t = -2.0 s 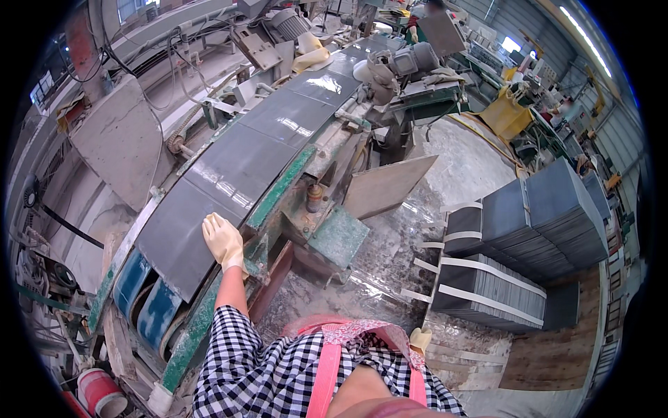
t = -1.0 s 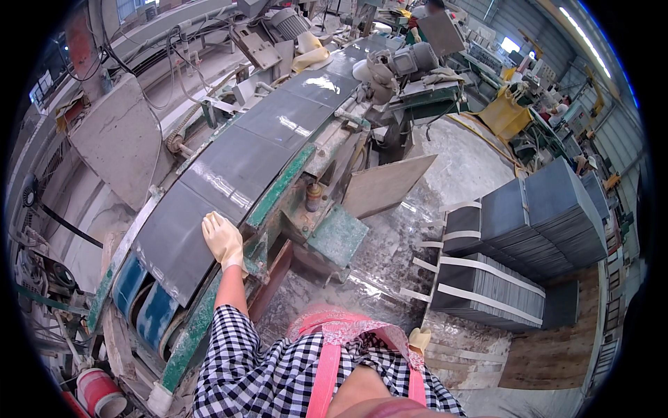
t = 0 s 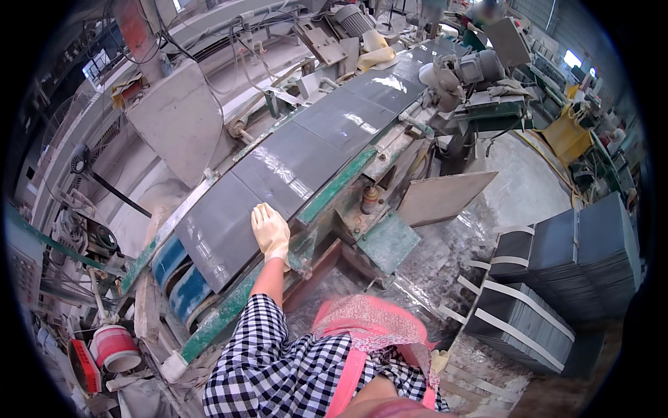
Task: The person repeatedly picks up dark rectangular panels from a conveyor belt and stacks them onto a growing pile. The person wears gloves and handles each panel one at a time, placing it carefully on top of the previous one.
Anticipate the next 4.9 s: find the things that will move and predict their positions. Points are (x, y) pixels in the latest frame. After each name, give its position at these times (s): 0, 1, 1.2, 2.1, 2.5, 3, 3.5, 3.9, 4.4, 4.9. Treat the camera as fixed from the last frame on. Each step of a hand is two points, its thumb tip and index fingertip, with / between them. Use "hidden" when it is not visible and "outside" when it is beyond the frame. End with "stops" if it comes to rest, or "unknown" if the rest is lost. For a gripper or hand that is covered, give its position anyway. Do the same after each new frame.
dark grey rectangular panel: (222, 229) (222, 229) (222, 229) (222, 229) (222, 229) (222, 229) (222, 229) (217, 241) (214, 244) (211, 245)
left hand: (276, 213)/(265, 205) (269, 217)/(258, 208) (269, 218)/(258, 208) (279, 212)/(266, 202) (280, 212)/(269, 202) (277, 212)/(267, 201) (271, 215)/(262, 202) (189, 257)/(175, 259) (184, 263)/(172, 266) (183, 265)/(170, 267)
right hand: (436, 352)/(438, 353) (428, 332)/(431, 330) (430, 331)/(433, 329) (427, 331)/(430, 330) (427, 333)/(431, 332) (423, 333)/(427, 333) (424, 337)/(428, 337) (420, 325)/(423, 323) stops

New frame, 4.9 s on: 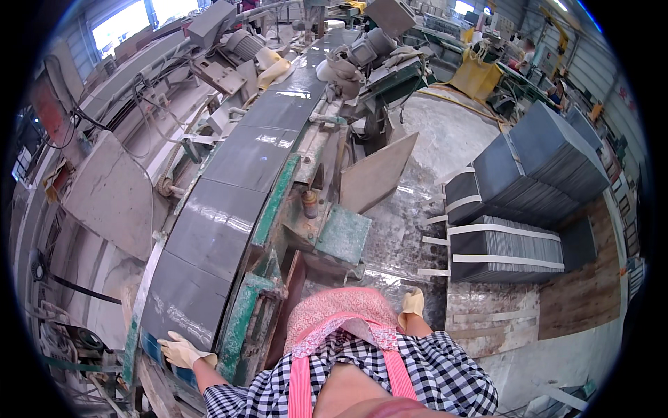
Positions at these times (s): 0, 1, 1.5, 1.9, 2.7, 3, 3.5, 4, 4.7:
dark grey rectangular panel: (186, 302) (184, 309) (176, 310) (171, 315) (182, 313) (175, 313) (194, 363) (186, 331) (168, 294)
left hand: (168, 333)/(158, 341) (165, 338)/(155, 347) (167, 340)/(153, 346) (185, 356)/(171, 363) (208, 314)/(196, 317) (163, 335)/(168, 341) (178, 371)/(170, 368) (159, 362)/(174, 368) (124, 325)/(133, 316)
right hand: (408, 294)/(412, 290) (407, 294)/(409, 291) (403, 295)/(406, 296) (412, 291)/(414, 290) (413, 287)/(414, 286) (414, 285)/(413, 285) (340, 245)/(338, 246) (178, 293)/(180, 287) (183, 251)/(184, 250)

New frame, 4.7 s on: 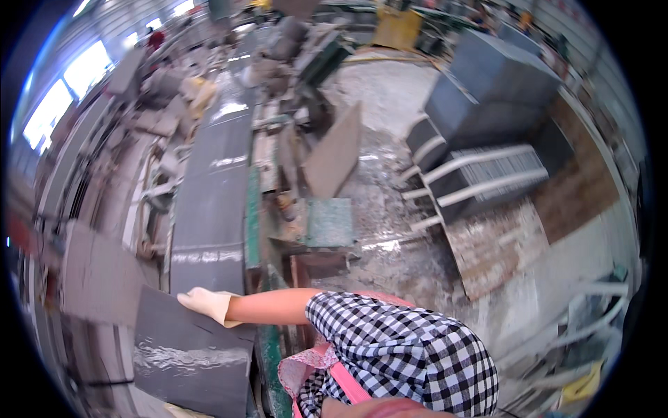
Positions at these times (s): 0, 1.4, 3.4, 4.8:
dark grey rectangular panel: (194, 355) (518, 197) (545, 142) (547, 142)
left hand: (172, 403)/(175, 390) (506, 176)/(509, 171) (547, 119)/(547, 119) (366, 202)/(359, 209)
right hand: (187, 310)/(188, 309) (552, 203)/(545, 209) (551, 158)/(554, 155) (503, 271)/(502, 273)

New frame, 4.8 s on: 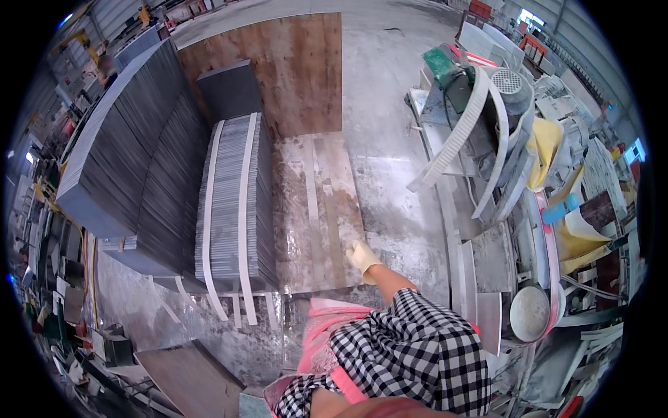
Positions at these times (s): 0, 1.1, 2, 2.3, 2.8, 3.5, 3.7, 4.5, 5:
dark grey rectangular panel: hidden outside outside outside outside outside outside (351, 311) (277, 242)
left hand: (235, 385)/(241, 388) outside outside outside outside outside outside (377, 321)/(377, 309) (265, 264)/(270, 249)
right hand: (349, 249)/(351, 248) (322, 297)/(320, 292) (304, 376)/(302, 375) (298, 371)/(292, 365) outside outside outside (384, 315)/(377, 306) (357, 239)/(352, 234)

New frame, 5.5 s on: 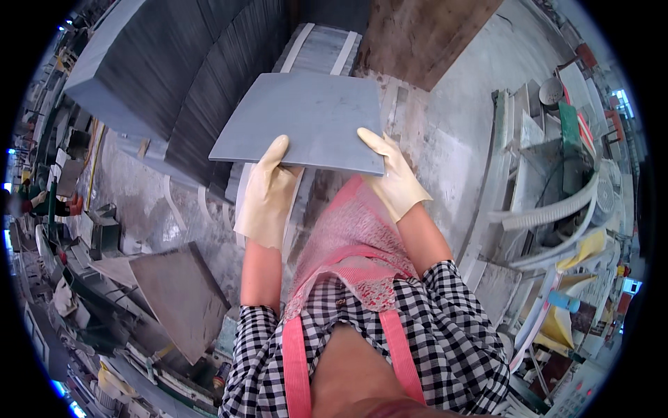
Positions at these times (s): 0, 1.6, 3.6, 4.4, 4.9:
dark grey rectangular panel: (308, 120) (331, 7) stops
left hand: (289, 145)/(294, 134) (269, 132)/(272, 126) outside outside outside
right hand: (368, 132)/(352, 121) (393, 121)/(391, 121) (336, 241)/(338, 240) (281, 348)/(280, 339) (276, 350)/(274, 341)

